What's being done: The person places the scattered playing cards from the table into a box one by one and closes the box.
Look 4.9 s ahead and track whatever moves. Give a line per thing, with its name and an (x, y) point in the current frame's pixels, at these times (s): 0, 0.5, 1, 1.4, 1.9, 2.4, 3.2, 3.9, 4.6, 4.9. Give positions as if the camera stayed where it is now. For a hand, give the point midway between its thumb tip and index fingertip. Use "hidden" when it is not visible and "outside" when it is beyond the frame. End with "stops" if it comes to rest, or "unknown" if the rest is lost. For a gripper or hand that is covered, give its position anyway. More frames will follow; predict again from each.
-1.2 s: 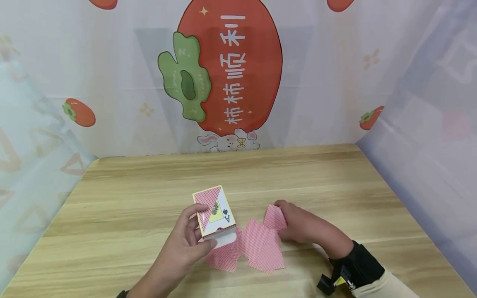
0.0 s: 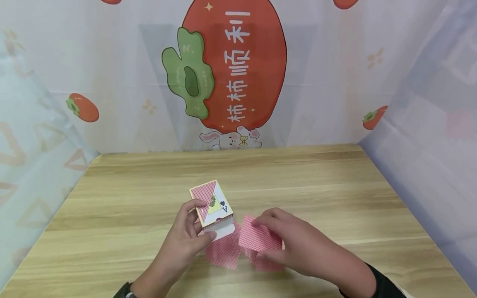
playing card box: (212, 204) (215, 207) (218, 210) (221, 212) (224, 215) (225, 217) (229, 222) (195, 198) stops
red-backed playing card: (261, 236) (253, 237) (250, 241) (247, 242) (248, 244) (248, 247) (238, 245) hidden hidden hidden
left hand: (205, 221) (210, 225) (213, 227) (217, 230) (223, 234) (225, 237) (225, 243) (193, 216) stops
right hand: (251, 242) (242, 244) (239, 245) (239, 247) (240, 251) (236, 254) (237, 251) (243, 229) (214, 266) (239, 242)

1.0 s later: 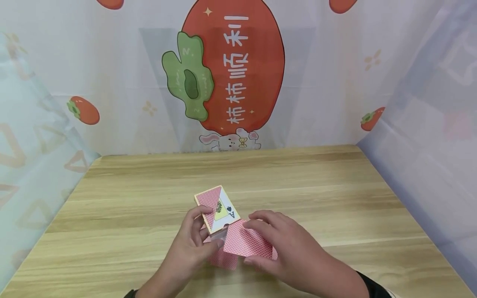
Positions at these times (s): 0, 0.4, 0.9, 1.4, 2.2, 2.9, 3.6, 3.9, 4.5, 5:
playing card box: (218, 210) (220, 213) (223, 215) (225, 218) (228, 222) (195, 199) stops
red-backed playing card: (249, 241) (246, 242) (247, 244) (247, 247) (237, 245) hidden hidden hidden hidden hidden
red-backed playing card: hidden hidden hidden hidden hidden hidden hidden (255, 220) (269, 216) (273, 213)
left hand: (213, 228) (217, 230) (222, 235) (224, 237) (225, 244) (192, 217) stops
right hand: (239, 245) (238, 247) (239, 251) (236, 254) (236, 251) (243, 229) (214, 267) (238, 243) (267, 215) (265, 211)

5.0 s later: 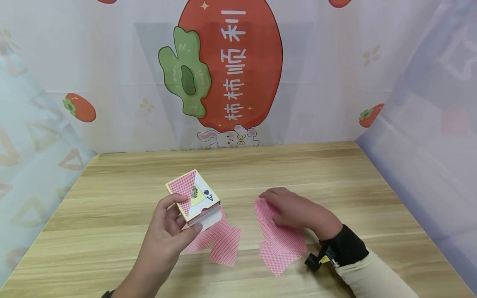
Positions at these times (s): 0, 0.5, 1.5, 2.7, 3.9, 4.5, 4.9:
playing card box: (193, 197) (195, 198) (197, 199) (197, 198) (201, 201) (205, 203) (208, 204)
red-backed playing card: (271, 210) (273, 211) (273, 211) (274, 206) (255, 225) (246, 230) (239, 232)
left hand: (190, 213) (191, 214) (193, 215) (193, 215) (198, 221) (202, 223) (206, 223)
right hand: (263, 208) (264, 210) (268, 212) (263, 206) (244, 232) (234, 238) (231, 241)

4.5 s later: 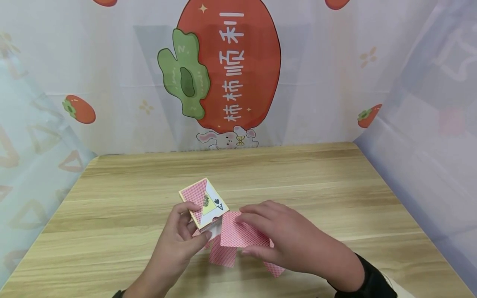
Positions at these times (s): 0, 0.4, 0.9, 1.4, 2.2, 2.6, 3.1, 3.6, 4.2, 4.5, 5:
playing card box: (204, 204) (207, 205) (215, 210) (219, 212) (219, 213) (227, 221) (225, 218) (219, 215) (213, 211) stops
red-backed playing card: (245, 230) (238, 233) (238, 239) (241, 242) (231, 241) hidden hidden hidden hidden hidden hidden
left hand: (201, 224) (205, 224) (213, 230) (218, 233) (216, 233) (223, 243) (219, 241) (214, 237) (208, 232) stops
right hand: (233, 238) (230, 241) (231, 245) (235, 247) (227, 256) (234, 244) (239, 236) (263, 222) (275, 226) (280, 235) (283, 243)

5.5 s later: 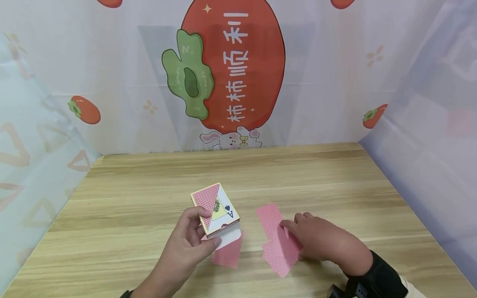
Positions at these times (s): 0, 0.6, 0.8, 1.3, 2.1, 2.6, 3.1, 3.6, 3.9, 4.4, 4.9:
playing card box: (215, 210) (216, 210) (217, 211) (217, 211) (218, 212) (218, 212) (221, 214) (225, 216) stops
red-backed playing card: (288, 243) (287, 244) (285, 242) (280, 245) (267, 243) (261, 242) (251, 247) (247, 248) (248, 251) stops
left hand: (212, 230) (212, 231) (212, 231) (213, 232) (214, 231) (215, 232) (217, 233) (220, 239) stops
right hand: (288, 244) (287, 245) (282, 242) (273, 247) (258, 247) (257, 253) (250, 259) (245, 260) (246, 261) (243, 270) (236, 272)

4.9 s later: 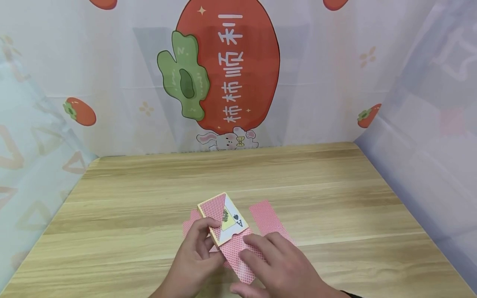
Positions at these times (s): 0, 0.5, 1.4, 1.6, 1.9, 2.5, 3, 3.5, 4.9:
red-backed playing card: (243, 254) (233, 248) hidden hidden hidden hidden hidden hidden hidden
red-backed playing card: (274, 255) (274, 255) (274, 255) (274, 255) (274, 255) (273, 252) (273, 252) (273, 249) (272, 237)
left hand: (220, 241) (224, 250) (213, 237) (212, 236) stops
right hand: (233, 273) (237, 254) (270, 205) (272, 209) (271, 222) (269, 251) (272, 253) (272, 251) (264, 239)

